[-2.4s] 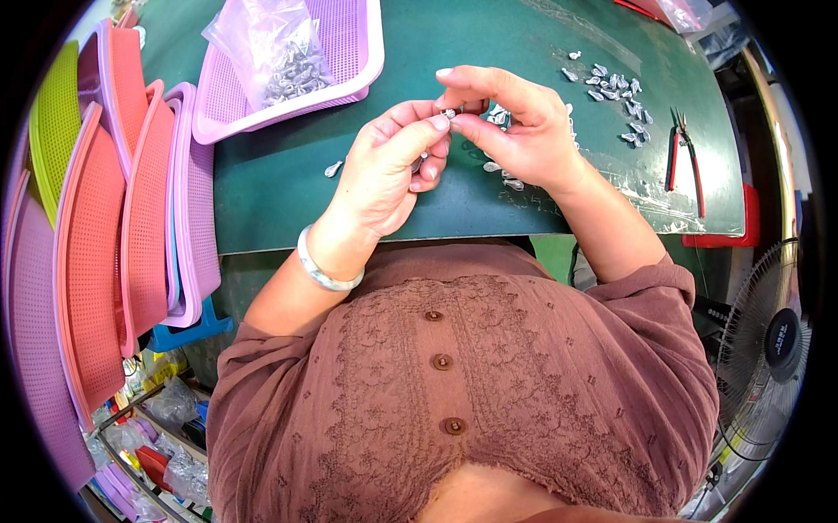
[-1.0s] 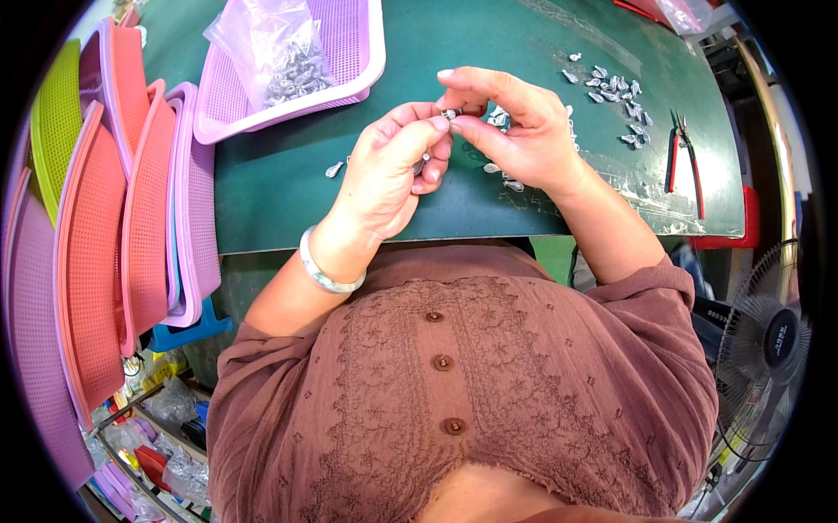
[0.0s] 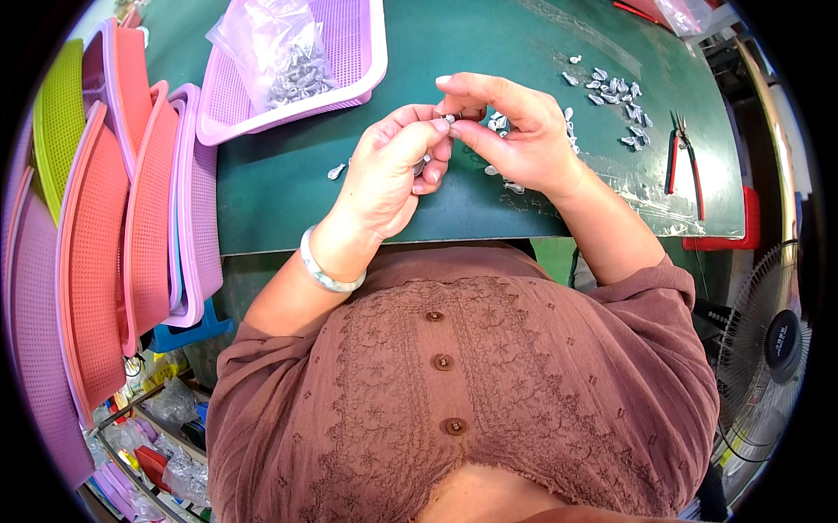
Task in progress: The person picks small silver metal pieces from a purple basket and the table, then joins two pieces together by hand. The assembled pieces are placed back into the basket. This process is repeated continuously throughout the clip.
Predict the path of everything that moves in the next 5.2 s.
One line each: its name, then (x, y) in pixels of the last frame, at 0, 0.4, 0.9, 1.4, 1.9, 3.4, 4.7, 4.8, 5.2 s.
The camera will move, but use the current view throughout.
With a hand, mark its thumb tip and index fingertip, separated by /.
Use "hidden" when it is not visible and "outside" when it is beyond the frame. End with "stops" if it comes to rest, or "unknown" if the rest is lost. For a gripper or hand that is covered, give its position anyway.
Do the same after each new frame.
small silver metal clasp: (449, 119) (450, 118) (416, 146) hidden hidden hidden hidden hidden hidden
small silver metal clasp: hidden hidden hidden (463, 128) (447, 124) hidden (451, 125) (450, 125) (443, 121)
left hand: (438, 122)/(449, 121) (434, 121)/(446, 124) (411, 119)/(428, 121) (429, 130)/(442, 133) (435, 123)/(437, 127) (430, 122)/(443, 125) (435, 121)/(436, 133) (434, 122)/(438, 135) (429, 122)/(433, 130)
right hand: (458, 123)/(443, 85) (458, 125)/(442, 83) (496, 124)/(463, 100) (473, 134)/(441, 100) (460, 130)/(434, 92) unknown

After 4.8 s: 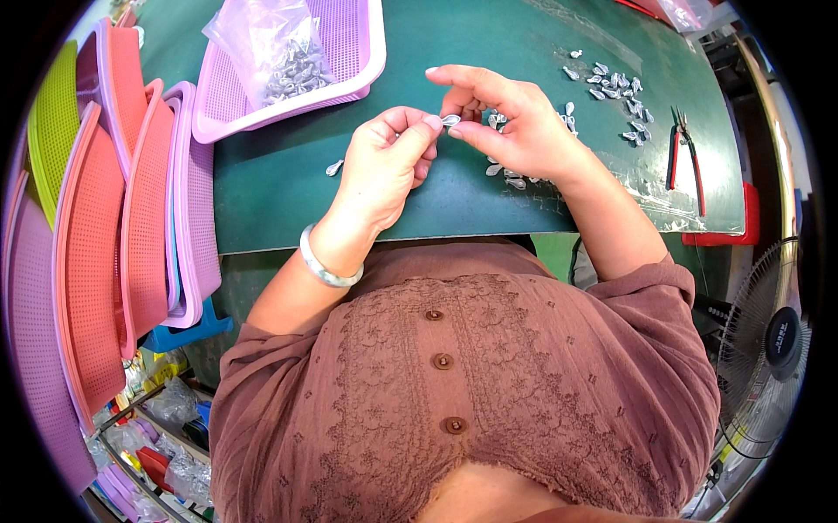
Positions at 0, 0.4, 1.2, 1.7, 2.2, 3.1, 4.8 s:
small silver metal clasp: (450, 120) (444, 116) (443, 115) (444, 116) (436, 132) hidden hidden
handful of silver metal clasps: hidden hidden (393, 133) (396, 134) (416, 164) (415, 164) hidden
left hand: (435, 117)/(438, 131) (429, 117)/(434, 125) (435, 121)/(435, 113) (436, 119)/(441, 112) (430, 133)/(447, 116) (431, 130)/(437, 132) unknown
right hand: (456, 127)/(432, 77) (459, 127)/(434, 74) (462, 122)/(438, 66) (461, 120)/(439, 69) (474, 107)/(447, 60) (489, 119)/(457, 94) (462, 104)/(439, 65)

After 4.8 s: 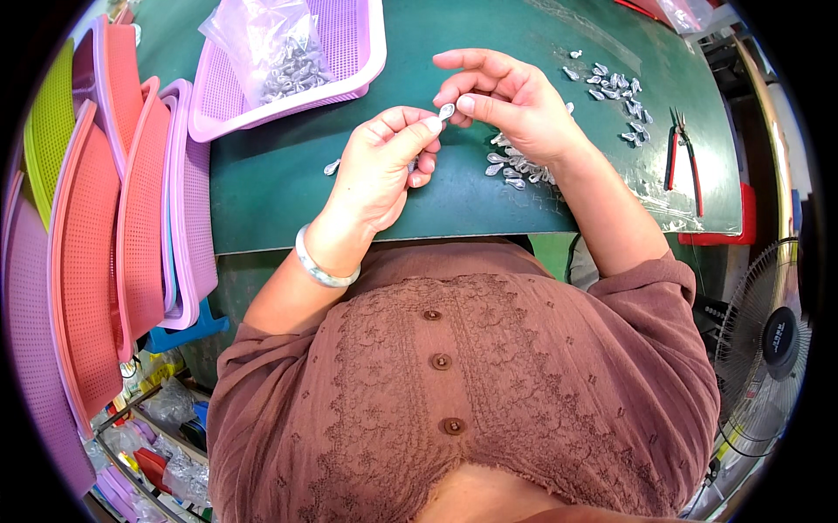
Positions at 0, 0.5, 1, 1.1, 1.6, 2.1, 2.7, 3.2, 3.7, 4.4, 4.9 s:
small silver metal clasp: (445, 112) (443, 112) (445, 113) (443, 114) (443, 113) (443, 115) (442, 115) (422, 136) hidden hidden hidden
handful of silver metal clasps: hidden (397, 130) (399, 131) (399, 131) (397, 131) (399, 134) (396, 130) (410, 156) (413, 160) stops
right hand: (463, 103)/(439, 64) (459, 115)/(436, 69) (458, 119)/(437, 68) (458, 121)/(437, 69) (457, 118)/(438, 70) (460, 120)/(434, 71) (467, 108)/(445, 60) (503, 115)/(496, 86) (479, 112)/(450, 73) (466, 121)/(439, 62) (464, 121)/(438, 60)

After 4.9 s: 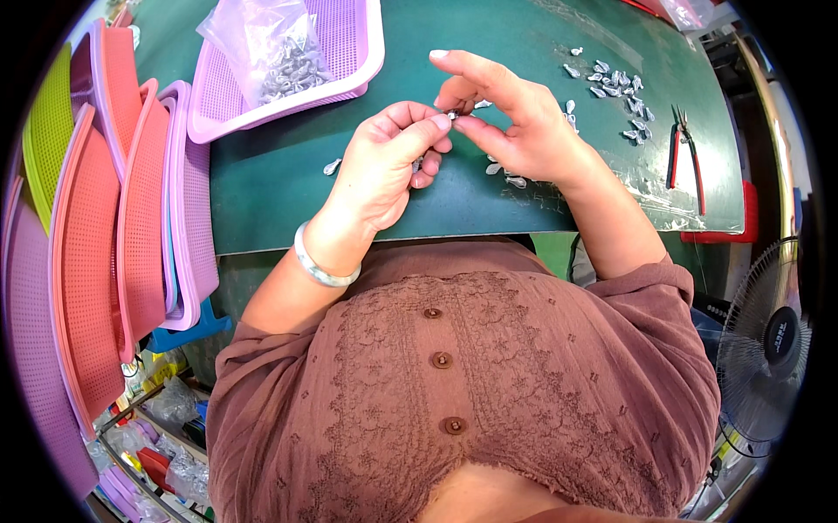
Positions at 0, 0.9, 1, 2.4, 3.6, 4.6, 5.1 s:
small silver metal clasp: (452, 115) (449, 117) (450, 116) hidden (603, 55) stops
small silver metal clasp: hidden hidden hidden (468, 117) (459, 91) (468, 80) (474, 79)
left hand: (440, 117)/(443, 125) (441, 120)/(440, 127) (442, 121)/(438, 129) (458, 120)/(456, 108) outside outside (429, 76)/(431, 71)
right hand: (464, 120)/(436, 58) (460, 124)/(441, 53) (460, 123)/(444, 48) (581, 44)/(576, 18) (467, 99)/(458, 86) (481, 88)/(464, 50) (482, 82)/(463, 46)

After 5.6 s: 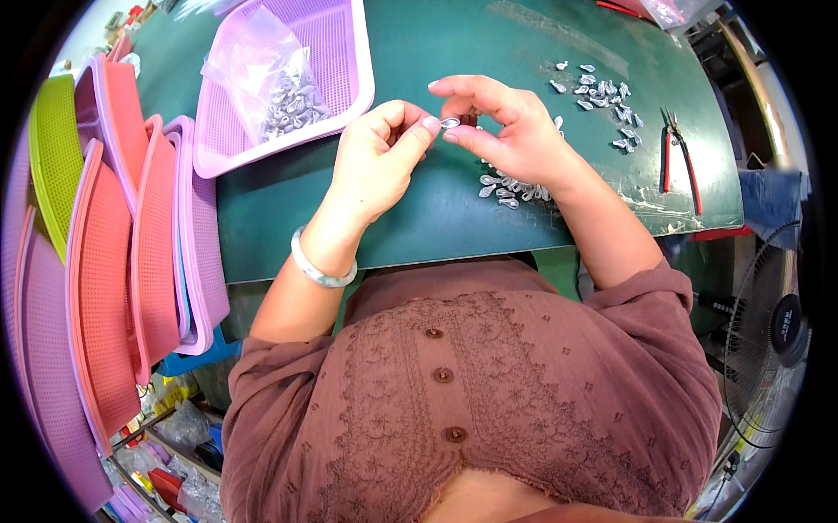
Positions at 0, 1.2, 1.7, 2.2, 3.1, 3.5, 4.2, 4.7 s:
small silver metal clasp: (449, 123) (445, 121) (443, 123) (431, 119) (411, 160) (411, 161) hidden hidden
small silver metal clasp: (474, 132) (474, 132) (474, 132) (474, 132) (447, 126) stops
right hand: (453, 131)/(435, 91) (454, 127)/(441, 80) (455, 130)/(439, 82) (482, 111)/(463, 76) (458, 127)/(437, 92) stops

